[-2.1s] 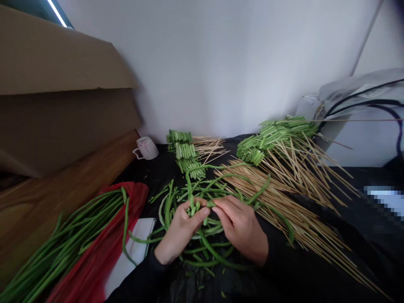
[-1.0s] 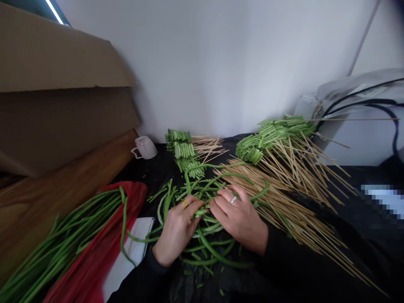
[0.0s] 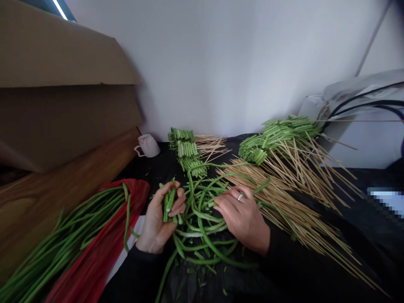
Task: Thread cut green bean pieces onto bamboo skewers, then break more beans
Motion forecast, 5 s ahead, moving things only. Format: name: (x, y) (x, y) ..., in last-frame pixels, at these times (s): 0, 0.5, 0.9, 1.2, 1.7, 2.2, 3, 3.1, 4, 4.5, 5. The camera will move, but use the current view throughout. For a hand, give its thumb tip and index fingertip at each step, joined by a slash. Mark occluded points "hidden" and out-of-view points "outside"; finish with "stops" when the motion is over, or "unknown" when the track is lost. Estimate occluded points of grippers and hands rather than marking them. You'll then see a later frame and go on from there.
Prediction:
long green bean: (254, 193) (253, 191) (231, 200) (231, 200) (228, 221) (232, 224) (227, 219) (221, 210) (212, 220) (255, 197) (268, 215)
handful of cut green bean pieces: (170, 202) (186, 206) (194, 208) (187, 203) (169, 193) (160, 192) hidden hidden hidden hidden hidden
left hand: (175, 184)/(178, 187) (207, 208)/(205, 209) (208, 209)/(209, 210) (203, 202)/(203, 205) (183, 189)/(182, 191) (179, 185)/(176, 186) (174, 194)/(173, 203) (180, 199)/(174, 219) (205, 224)/(211, 242) (207, 211)/(207, 223) (211, 205)/(210, 215)
right hand: (220, 205)/(215, 206) (218, 210)/(213, 205) (212, 226)/(204, 216) (211, 236)/(203, 225) (204, 275)/(201, 281) (199, 275)/(190, 271) (201, 249)/(196, 239) (211, 232)/(203, 224) (216, 214)/(208, 205) (221, 209)/(212, 197) (223, 209)/(216, 197)

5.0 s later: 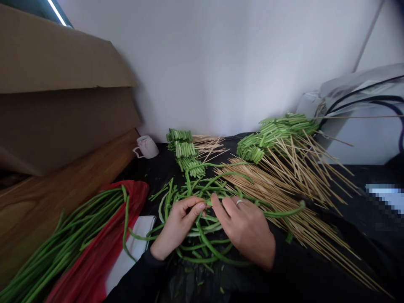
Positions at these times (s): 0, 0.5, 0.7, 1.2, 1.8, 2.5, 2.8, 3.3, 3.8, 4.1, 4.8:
long green bean: (264, 214) (260, 220) (259, 221) (256, 210) (260, 218) (260, 219) (261, 219) (261, 219) (255, 220) (252, 221) (214, 203)
small bunch of snapped green bean pieces: hidden hidden hidden hidden hidden (193, 202) (168, 189) (186, 204) (193, 210) (194, 211) (180, 202)
left hand: (207, 204)/(207, 214) (208, 214)/(211, 218) (206, 214)/(205, 225) (207, 210)/(212, 207) (208, 213)/(210, 213) (191, 197)/(190, 192) (165, 183)/(165, 182) (202, 204)/(201, 207) (208, 216)/(201, 222) (208, 218)/(200, 223) (192, 202)/(190, 209)
right hand: (219, 209)/(213, 197) (216, 215)/(213, 213) (213, 219)/(210, 213) (217, 212)/(211, 201) (214, 213)/(210, 212) (215, 210)/(209, 206) (216, 209)/(211, 207) (214, 212)/(210, 207) (212, 219)/(206, 219) (214, 220)/(206, 217) (216, 207)/(209, 196)

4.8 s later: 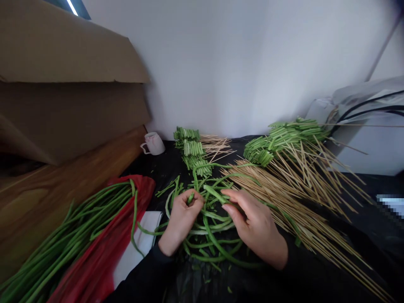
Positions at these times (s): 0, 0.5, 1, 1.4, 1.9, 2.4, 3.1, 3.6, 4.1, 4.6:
long green bean: (226, 201) (248, 179) (249, 170) (233, 196) (226, 207) (225, 204) (225, 205) (222, 206) (224, 211) (223, 204)
small bunch of snapped green bean pieces: (191, 199) (197, 204) (205, 218) (198, 211) (208, 216) (204, 213) (203, 209) (206, 214) (205, 219) (201, 208)
left hand: (202, 200)/(200, 206) (206, 207)/(204, 212) (221, 215)/(218, 223) (211, 204)/(213, 210) (222, 216)/(223, 206) (219, 210)/(220, 204) (222, 208)/(222, 205) (223, 215)/(224, 208) (224, 217)/(226, 211) (220, 207)/(220, 205)
right hand: (228, 206)/(222, 195) (251, 191)/(248, 182) (262, 181)/(247, 163) (238, 202)/(231, 195) (230, 214)/(226, 209) (232, 209)/(226, 203) (229, 209)/(227, 213) (230, 214)/(226, 209) (230, 212)/(227, 219) (226, 213)/(227, 219)

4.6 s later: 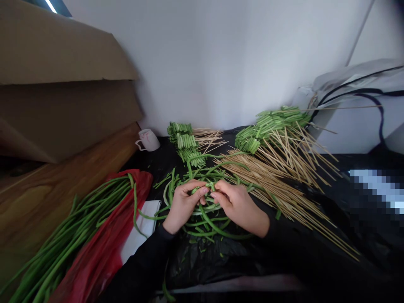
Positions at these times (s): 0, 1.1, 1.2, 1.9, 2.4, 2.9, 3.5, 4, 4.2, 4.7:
long green bean: (212, 186) (212, 187) (212, 187) (227, 209) (236, 207) (257, 184) (217, 199) (217, 189) (214, 193) (212, 195)
small bunch of snapped green bean pieces: (193, 191) (189, 188) (190, 189) (199, 201) (204, 206) (202, 204) (194, 195) (200, 198) (203, 201) (205, 201)
left hand: (209, 188)/(210, 187) (208, 187)/(206, 187) (208, 187)/(206, 188) (205, 197)/(211, 194) (209, 201)/(216, 199) (212, 200)/(214, 199) (210, 190)/(210, 192) (213, 196)/(214, 186) (212, 197)/(214, 190) (206, 197)/(212, 190)
right hand: (215, 193)/(216, 198) (214, 194)/(215, 196) (213, 194)/(214, 195) (212, 190)/(212, 193) (222, 177)/(221, 182) (257, 149)/(254, 154) (218, 197)/(211, 180) (222, 192)/(220, 192) (220, 194)/(217, 193) (220, 194)/(216, 190)

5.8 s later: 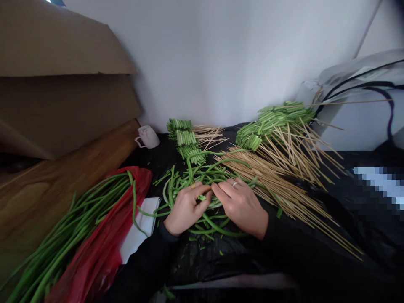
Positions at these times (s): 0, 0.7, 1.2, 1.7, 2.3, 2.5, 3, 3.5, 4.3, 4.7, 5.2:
long green bean: (212, 192) (210, 195) (212, 189) (212, 188) (219, 188) (213, 188) (212, 188) (211, 192) (229, 174) (245, 179) (225, 203)
small bunch of snapped green bean pieces: (201, 198) (195, 198) (197, 194) (185, 186) (176, 181) (184, 188) (190, 191) (192, 194) (188, 187) (190, 190) (192, 195)
left hand: (210, 194)/(213, 194) (206, 192)/(209, 200) (211, 194)/(211, 189) (202, 183)/(201, 181) (192, 178)/(192, 178) (205, 186)/(205, 182) (211, 190)/(208, 192) (211, 194)/(209, 196) (202, 186)/(201, 189) (206, 189)/(204, 192) (213, 195)/(211, 195)
right hand: (218, 194)/(212, 187) (215, 197)/(210, 194) (218, 192)/(212, 184) (218, 191)/(216, 193) (220, 190)/(217, 192) (220, 191)/(215, 193) (220, 192)/(214, 186) (215, 200)/(208, 193) (243, 168)/(237, 163) (251, 157)/(243, 149) (216, 191)/(208, 180)

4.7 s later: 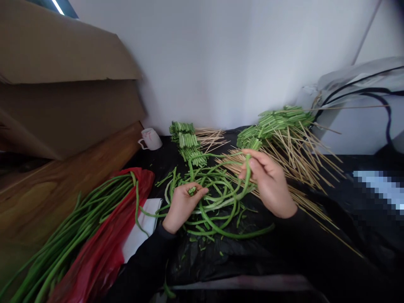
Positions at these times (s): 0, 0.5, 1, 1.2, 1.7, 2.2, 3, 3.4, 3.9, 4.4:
long green bean: (246, 181) (226, 204) (218, 188) (213, 193) (212, 196) (214, 191) (214, 189) (220, 184) (215, 189) (213, 194)
small bunch of snapped green bean pieces: (192, 191) (194, 195) (188, 192) (199, 200) (204, 203) (197, 195) (183, 184) (180, 187) (192, 190) (193, 190)
left hand: (208, 190)/(206, 193) (214, 196)/(213, 197) (204, 186)/(205, 189) (213, 197)/(214, 188) (213, 201)/(213, 197) (213, 193)/(212, 195) (189, 175)/(193, 178) (179, 172)/(181, 174) (210, 190)/(209, 188) (211, 191)/(209, 194)
right hand: (251, 160)/(244, 151) (218, 192)/(210, 182) (222, 191)/(221, 191) (221, 194)/(220, 196) (219, 197)/(220, 201) (219, 193)/(215, 200) (218, 194)/(214, 195) (223, 187)/(220, 189) (221, 192)/(216, 191) (217, 196)/(212, 196)

